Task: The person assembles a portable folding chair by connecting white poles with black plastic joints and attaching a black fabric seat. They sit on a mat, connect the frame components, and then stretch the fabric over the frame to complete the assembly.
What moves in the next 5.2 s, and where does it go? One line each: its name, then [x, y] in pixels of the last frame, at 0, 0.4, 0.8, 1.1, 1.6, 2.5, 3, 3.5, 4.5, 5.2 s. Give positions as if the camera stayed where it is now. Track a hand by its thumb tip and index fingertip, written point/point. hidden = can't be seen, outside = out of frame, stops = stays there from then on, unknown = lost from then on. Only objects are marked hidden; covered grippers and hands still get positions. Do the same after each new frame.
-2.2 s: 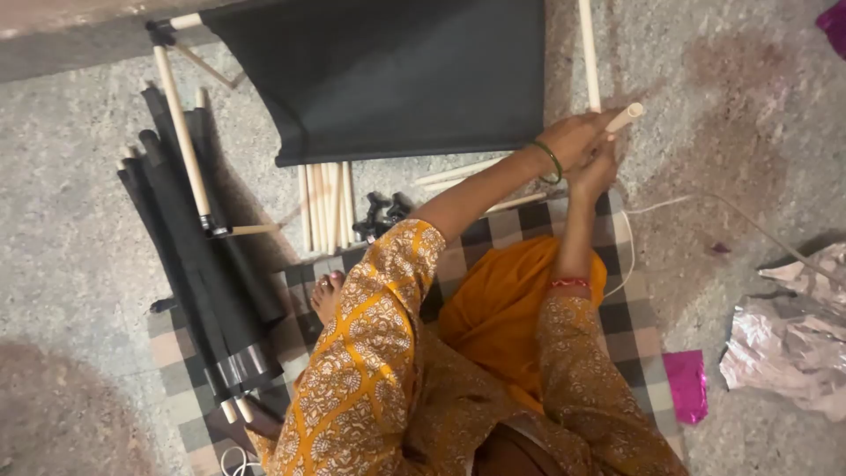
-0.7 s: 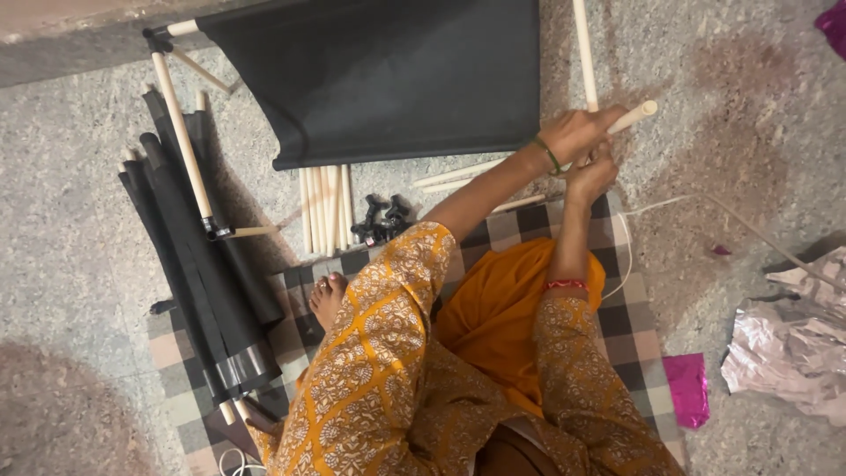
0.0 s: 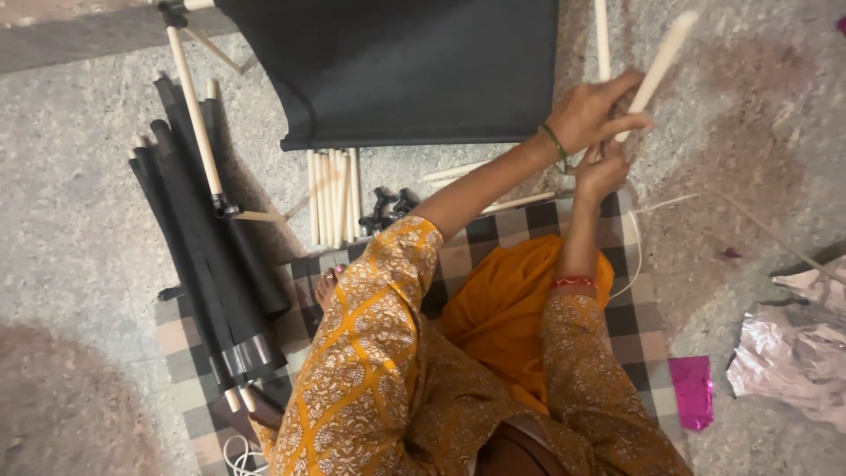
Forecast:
white pole frame with black joints: [603, 40] [612, 60] [614, 64] [610, 66] [611, 64] [608, 63] [604, 88] stops
white pole: [653, 79] [517, 172] [502, 173] stops
short white pole: hidden hidden [511, 193] [495, 181] [331, 189] hidden hidden hidden hidden hidden
white pole: hidden hidden hidden hidden hidden hidden hidden hidden [404, 226] [527, 189]
bunch of short white poles: [333, 196] [333, 196] [333, 196] [333, 196] [333, 196] [336, 193] [350, 192] [358, 194] [360, 199] [367, 196]
left hand: [645, 121]/[645, 75] [502, 187]/[506, 172] [487, 202]/[501, 189] [470, 193]/[483, 177] [356, 215]/[342, 212] [326, 206]/[310, 203] [367, 214]/[334, 205] [363, 215]/[340, 203] [389, 271]/[391, 267] [360, 226]/[339, 204]
right hand: [594, 141]/[602, 133] [600, 145]/[607, 132] [600, 140]/[607, 127] [600, 139]/[605, 126] [607, 134]/[614, 121] [605, 142]/[630, 129] [467, 201]/[467, 190] [380, 221]/[381, 195] [392, 241]/[390, 243] [518, 185]/[560, 174]

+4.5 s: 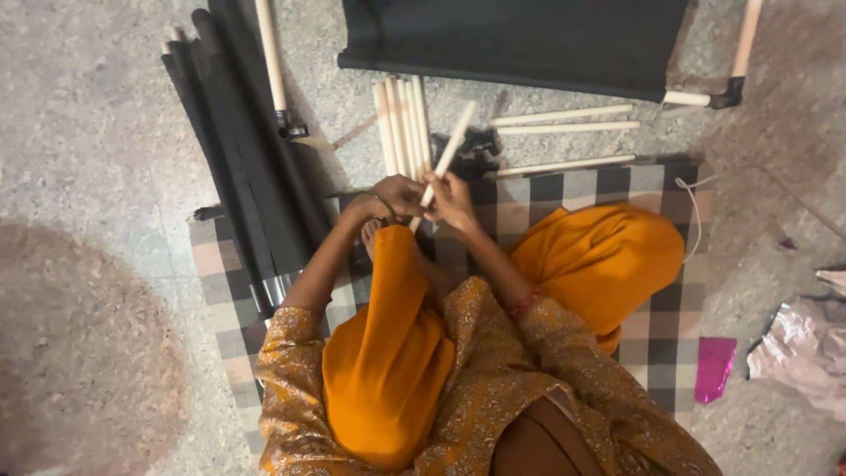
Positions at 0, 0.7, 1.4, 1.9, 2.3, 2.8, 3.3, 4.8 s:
black fabric panel with poles: [513, 34] [513, 34] [513, 34] [513, 34] [513, 34] [513, 34] [513, 34] outside
white pole frame with black joints: [747, 33] [747, 33] [747, 33] [747, 33] [747, 33] [747, 33] [747, 33] outside
white pole: [443, 164] [582, 141] [576, 133] stops
bunch of short white poles: [402, 127] [408, 124] [406, 125] [405, 125] [404, 125] [406, 119] [406, 115] [412, 107]
left hand: [426, 212]/[427, 207] [395, 158]/[376, 130] [392, 154]/[378, 141] [407, 151]/[378, 124] [403, 152]/[376, 123] [400, 102]/[401, 66] [400, 96]/[406, 59] [460, 54]/[464, 44]
right hand: [430, 179]/[426, 181] [576, 136]/[625, 130] [548, 137]/[571, 115] [437, 155]/[429, 123] [438, 151]/[431, 126] [430, 88]/[412, 55] [432, 103]/[411, 58] [742, 74]/[750, 47]

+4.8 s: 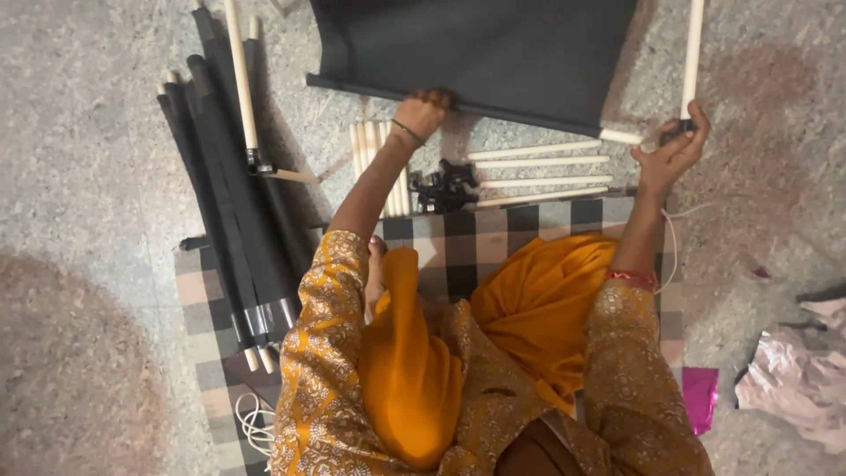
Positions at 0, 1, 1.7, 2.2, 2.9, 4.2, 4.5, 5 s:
black fabric panel with poles: [469, 50] [453, 16] outside outside outside outside outside outside
white pole frame with black joints: [693, 46] [686, 22] outside outside outside [614, 42] [568, 46] [559, 37]
white pole frame with black joints: [241, 69] [241, 69] [241, 69] [241, 69] [241, 69] [241, 69] [274, 87] [272, 84]
left hand: [435, 107]/[437, 98] [433, 73]/[432, 46] outside outside outside outside outside outside
right hand: [688, 128]/[692, 105] [673, 42]/[683, 16] outside outside outside outside [582, 6]/outside outside

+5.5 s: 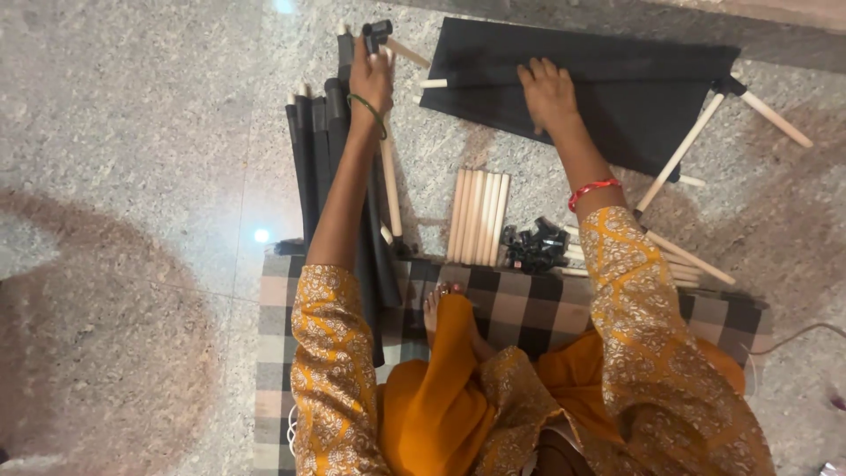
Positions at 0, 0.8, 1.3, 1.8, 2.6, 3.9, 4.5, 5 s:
black fabric panel with poles: [575, 93] [558, 119] [554, 113] [397, 179] [398, 198] [398, 198] [392, 188] [392, 187]
white pole frame with black joints: [387, 148] [344, 188] [257, 264] [314, 240] [391, 208] [532, 191] [591, 181] [577, 188]
left hand: [381, 53]/[363, 34] [335, 85]/[321, 58] [268, 56]/[273, 71] unknown
right hand: [533, 117]/[522, 70] [525, 146]/[524, 126] [521, 138]/[515, 133] [428, 208]/[405, 212] [464, 239]/[452, 208] [590, 276]/[552, 235] [576, 307]/[576, 247] [565, 298]/[556, 244]

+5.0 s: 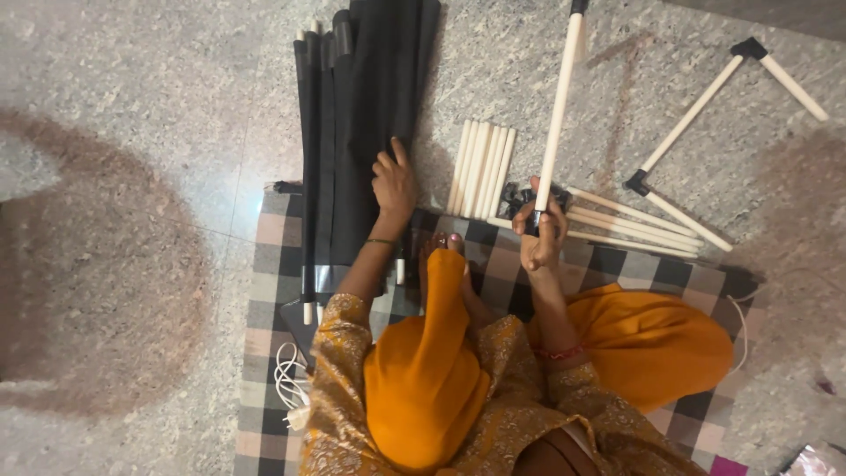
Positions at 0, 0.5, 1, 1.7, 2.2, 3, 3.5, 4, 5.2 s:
black fabric panel with poles: [377, 119] [370, 130] [360, 128] [340, 86] [195, 141] [327, 173] [314, 164] [287, 146] [311, 161]
white pole frame with black joints: [559, 112] [561, 115] [561, 121] [564, 113] [556, 116] [548, 121] [547, 120] [534, 120] [527, 126]
bundle of rolled black fabric panels: [326, 165] [326, 165] [326, 165] [326, 165] [326, 165] [357, 159] [365, 171] [365, 160] [379, 151]
left hand: [400, 169]/[390, 138] [401, 171]/[397, 147] [382, 167]/[351, 141] [386, 147]/[363, 137] [209, 151]/[177, 142] [371, 190]/[355, 162] [348, 215]/[324, 198] [310, 170]/[258, 140] [346, 175]/[301, 152]
right hand: [541, 238]/[539, 186] [533, 257]/[546, 192] [530, 265]/[549, 204] [536, 249]/[552, 196] [537, 232]/[536, 186] [519, 261]/[537, 196] [519, 263]/[539, 201] [515, 232]/[522, 190] [511, 239]/[523, 197]

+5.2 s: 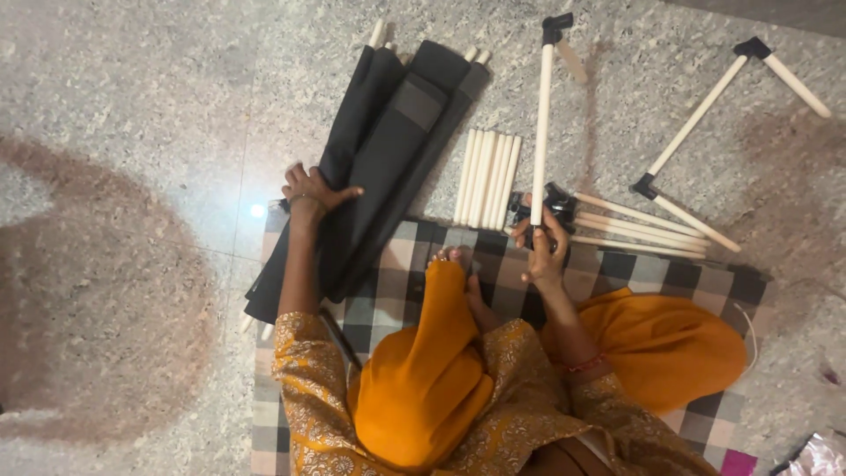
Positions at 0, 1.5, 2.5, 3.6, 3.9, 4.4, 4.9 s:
white pole frame with black joints: [542, 135] [520, 126] [518, 126] [535, 107] [538, 89] [600, 107] [621, 139]
bundle of rolled black fabric panels: [390, 165] [357, 167] stops
left hand: [356, 190]/[310, 170] [512, 179]/[511, 154] [515, 141]/[533, 154] [525, 106]/[558, 108] [529, 92]/[564, 92] [546, 149]/[569, 156] [555, 172]/[582, 186]
right hand: [532, 249]/[541, 205] [527, 241]/[530, 194] [500, 252]/[534, 230] [532, 221]/[544, 210] [535, 207]/[542, 210] [660, 122]/[706, 98] [754, 42]/[741, 54]

